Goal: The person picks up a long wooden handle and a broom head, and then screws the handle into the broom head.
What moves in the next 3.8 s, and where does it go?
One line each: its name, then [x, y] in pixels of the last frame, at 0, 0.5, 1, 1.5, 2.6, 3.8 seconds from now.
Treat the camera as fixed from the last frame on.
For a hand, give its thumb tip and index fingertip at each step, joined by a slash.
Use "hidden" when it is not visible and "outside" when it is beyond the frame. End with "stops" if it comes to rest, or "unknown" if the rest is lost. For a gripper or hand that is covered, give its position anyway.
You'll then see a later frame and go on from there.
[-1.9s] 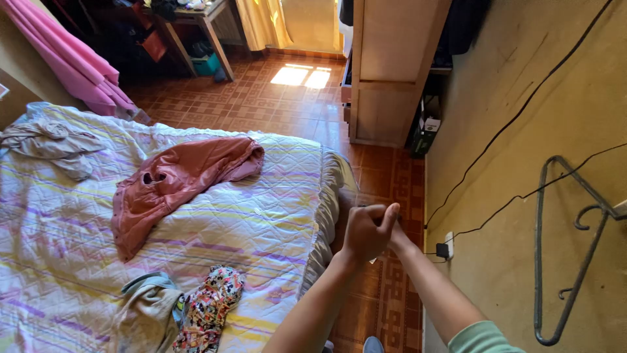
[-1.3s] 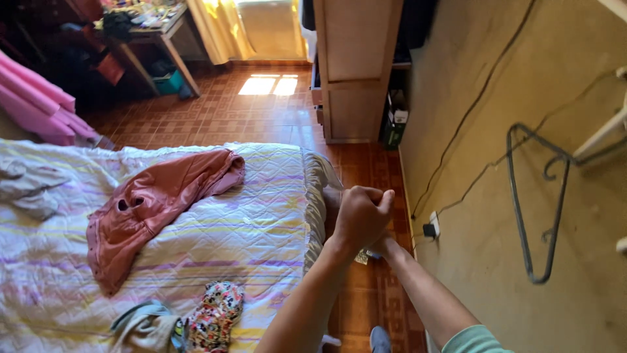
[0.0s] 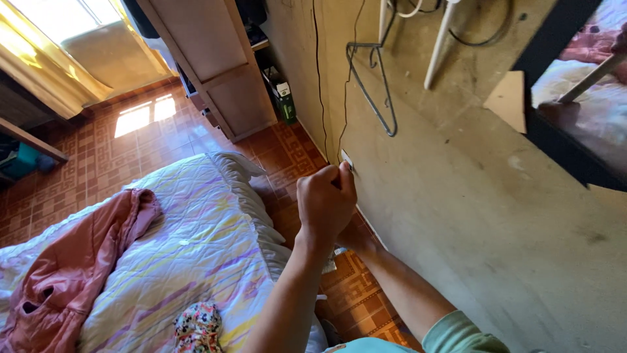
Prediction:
broom with long wooden handle: [338, 245] [345, 282] [357, 316] [379, 345] [437, 333] [411, 326]
left hand: [346, 162]/[339, 187] [347, 198]/[339, 232] [362, 262]/[363, 287] [394, 309]/[383, 338] [492, 340]/outside [444, 309]/[424, 336]
right hand: [332, 193]/[321, 200] [313, 234]/[302, 243] [319, 264]/[304, 272] [339, 273]/[335, 280] [396, 296]/[392, 285] [390, 310]/[406, 325]

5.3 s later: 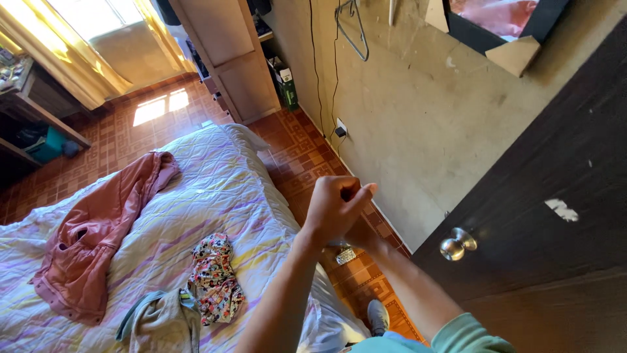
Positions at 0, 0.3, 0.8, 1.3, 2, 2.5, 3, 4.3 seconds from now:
broom with long wooden handle: [343, 238] [345, 225] [351, 258] [400, 281] [379, 284] [385, 324] [394, 346] [410, 342]
left hand: [373, 187]/[350, 203] [364, 195]/[345, 213] [376, 219]/[358, 235] [430, 242]/[414, 265] [418, 280]/[415, 292] [420, 269]/[409, 281] [456, 292]/[433, 310] [462, 310]/[454, 320]
right hand: [330, 213]/[335, 190] [345, 195]/[332, 195] [343, 225]/[326, 237] [360, 254]/[344, 255] [357, 256]/[346, 252] [357, 303]/[354, 280] [358, 291]/[351, 275] [377, 300]/[367, 282]

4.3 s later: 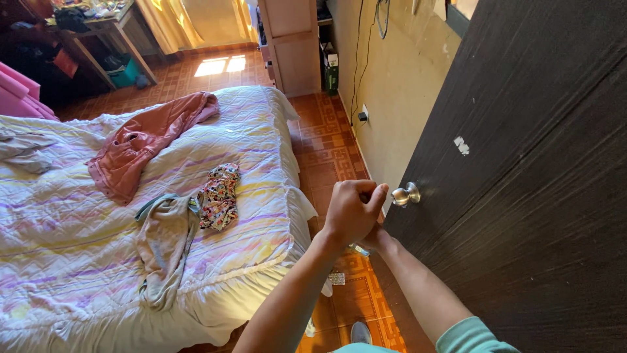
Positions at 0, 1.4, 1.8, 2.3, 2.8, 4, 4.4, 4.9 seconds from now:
broom with long wooden handle: [355, 243] [367, 247] [374, 247] [377, 247] [378, 249] [365, 267] [344, 305] [351, 316]
left hand: [386, 185]/[381, 200] [406, 181]/[403, 189] [428, 180]/[424, 186] [425, 184]/[426, 183] [424, 185]/[421, 193] [387, 233]/[387, 245] [362, 240]/[362, 258] [367, 261]/[357, 286]
right hand: [343, 226]/[339, 211] [355, 226]/[353, 211] [366, 223]/[364, 209] [367, 224]/[365, 210] [366, 225]/[364, 211] [346, 258]/[344, 245] [335, 280]/[331, 266] [333, 287]/[329, 272]

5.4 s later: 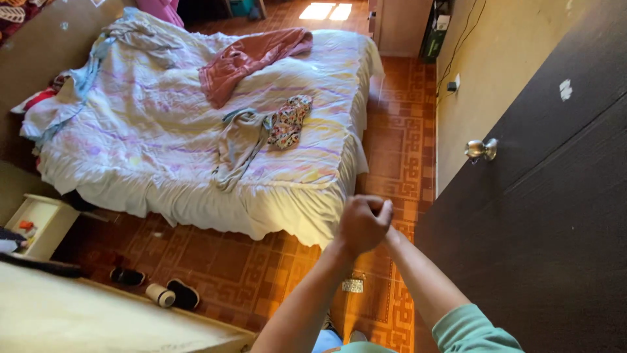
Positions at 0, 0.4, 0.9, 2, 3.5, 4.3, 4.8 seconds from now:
broom with long wooden handle: [368, 227] [356, 248] [349, 250] [329, 282] outside outside outside
left hand: [391, 202]/[383, 216] [368, 189]/[361, 213] [361, 223]/[349, 244] [328, 273]/[317, 288] outside outside outside
right hand: [350, 218]/[351, 208] [333, 236]/[330, 224] [337, 239]/[338, 226] [329, 262]/[334, 245] [318, 332]/[313, 311] outside/[338, 351] outside

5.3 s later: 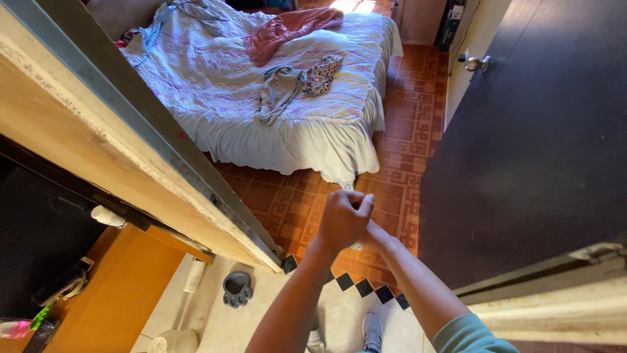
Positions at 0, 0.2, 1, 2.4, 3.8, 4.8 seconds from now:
broom with long wooden handle: [354, 226] [346, 247] [352, 261] [333, 231] [292, 232] [244, 138]
left hand: [370, 196]/[361, 213] [363, 198]/[352, 215] [371, 233]/[356, 249] [357, 223]/[345, 228] [287, 232]/[294, 222] [235, 127]/[246, 131]
right hand: [340, 222]/[335, 218] [332, 233]/[327, 228] [335, 250]/[332, 244] [332, 241]/[332, 227] [299, 230]/[286, 225] [252, 142]/[244, 142]

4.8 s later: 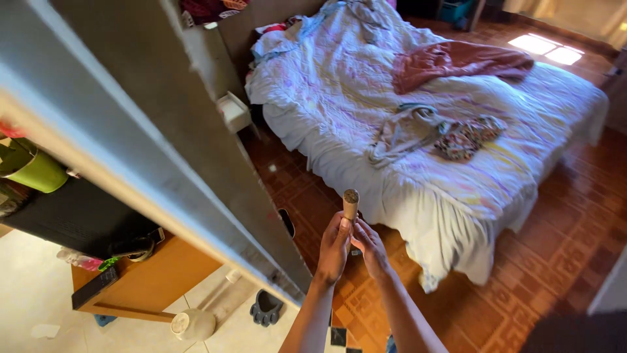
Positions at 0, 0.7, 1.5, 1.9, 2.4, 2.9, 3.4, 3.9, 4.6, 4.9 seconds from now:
broom with long wooden handle: [350, 224] [341, 155] [284, 109] [267, 86] [247, 59] [214, 56] [190, 76] [191, 87] [191, 95] [181, 95]
left hand: [346, 220]/[357, 223] [345, 134]/[350, 134] [270, 74]/[286, 82] [251, 41]/[265, 50] outside [195, 3]/[196, 4] [163, 45]/[157, 47] [160, 62]/[148, 68] [184, 88]/[182, 100] [203, 102]/[202, 112]
right hand: [357, 226]/[347, 214] [349, 151]/[337, 150] [287, 112]/[279, 106] [264, 88]/[266, 88] [248, 66]/[245, 67] [216, 57]/[215, 55] [196, 64]/[187, 59] [193, 70]/[186, 67] [211, 82]/[205, 82] [226, 99]/[222, 101]

